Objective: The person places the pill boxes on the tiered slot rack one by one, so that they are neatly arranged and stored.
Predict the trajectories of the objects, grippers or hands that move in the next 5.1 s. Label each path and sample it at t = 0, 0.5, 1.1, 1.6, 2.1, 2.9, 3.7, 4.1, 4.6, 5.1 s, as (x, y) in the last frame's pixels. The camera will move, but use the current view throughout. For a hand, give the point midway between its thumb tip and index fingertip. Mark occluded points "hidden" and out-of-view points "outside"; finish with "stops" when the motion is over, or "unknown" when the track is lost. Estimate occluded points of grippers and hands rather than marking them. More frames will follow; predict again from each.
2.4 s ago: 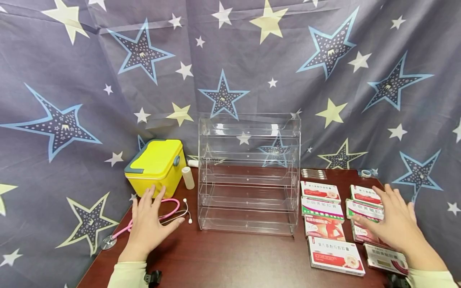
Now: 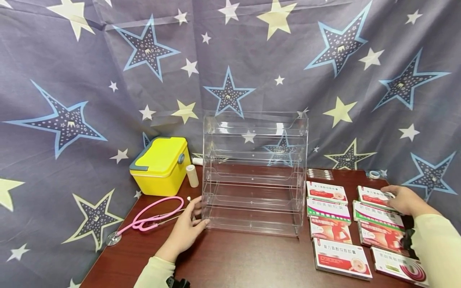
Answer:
white and red pill box: hidden hidden (375, 193) (375, 172) (365, 118) (265, 106) (230, 121) stops

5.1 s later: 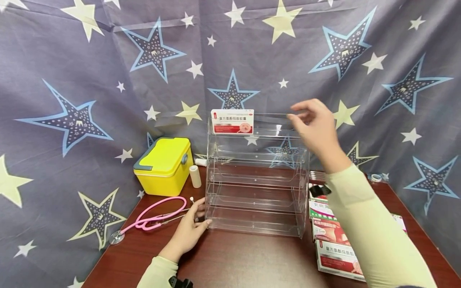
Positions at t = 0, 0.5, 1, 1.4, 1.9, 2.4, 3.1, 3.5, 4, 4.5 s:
white and red pill box: (317, 198) (317, 198) (317, 198) (332, 195) (332, 195) (332, 193) (333, 192) (333, 192) (335, 189) (352, 126)
right hand: (285, 114) (330, 160) (336, 188) (336, 193) (335, 194) (336, 193) (337, 191) (340, 189) (344, 185) (365, 136)

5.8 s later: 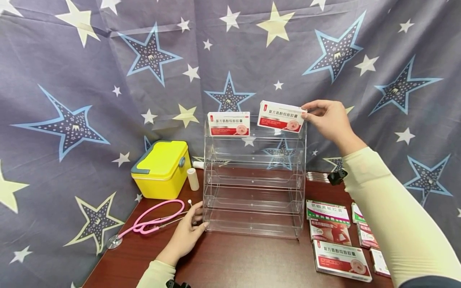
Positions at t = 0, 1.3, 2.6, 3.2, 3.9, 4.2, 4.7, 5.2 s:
white, magenta and green pill box: (358, 213) (358, 213) (358, 213) (377, 215) (376, 212) (375, 211) (375, 204) (377, 172)
right hand: (297, 112) (310, 121) (381, 203) (379, 215) (385, 211) (387, 208) (388, 203) (392, 177)

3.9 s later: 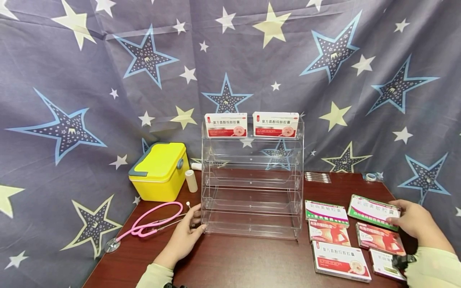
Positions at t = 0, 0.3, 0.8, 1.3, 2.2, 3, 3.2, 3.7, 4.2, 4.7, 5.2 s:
white, magenta and green pill box: (374, 212) (373, 211) (373, 204) (374, 172) (267, 137) (233, 149) (231, 150) (228, 150) stops
right hand: (383, 211) (386, 208) (386, 203) (390, 176) (283, 134) (245, 144) (243, 144) (240, 144) (244, 144) (302, 152) (329, 191)

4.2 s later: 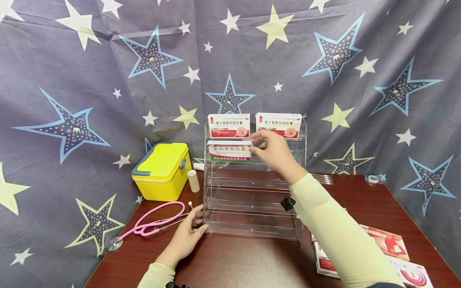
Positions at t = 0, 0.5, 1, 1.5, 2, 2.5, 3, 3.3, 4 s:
white, magenta and green pill box: (328, 213) (328, 213) (328, 213) (328, 213) (328, 214) (329, 214) (330, 211) (331, 210) (346, 141)
right hand: (246, 144) (305, 152) (331, 192) (335, 205) (336, 211) (336, 212) (338, 209) (339, 206) (363, 150)

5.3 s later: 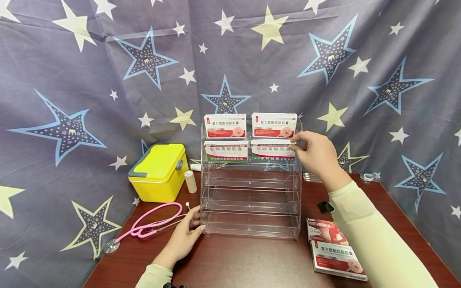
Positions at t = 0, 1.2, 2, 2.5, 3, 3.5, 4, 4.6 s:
red pill box with figure picture: (368, 234) (368, 234) (368, 234) (368, 234) (379, 239) (379, 238) (379, 235) (379, 233)
right hand: (286, 145) (286, 144) (346, 181) (380, 222) (380, 234) (382, 237) (382, 232) (386, 226)

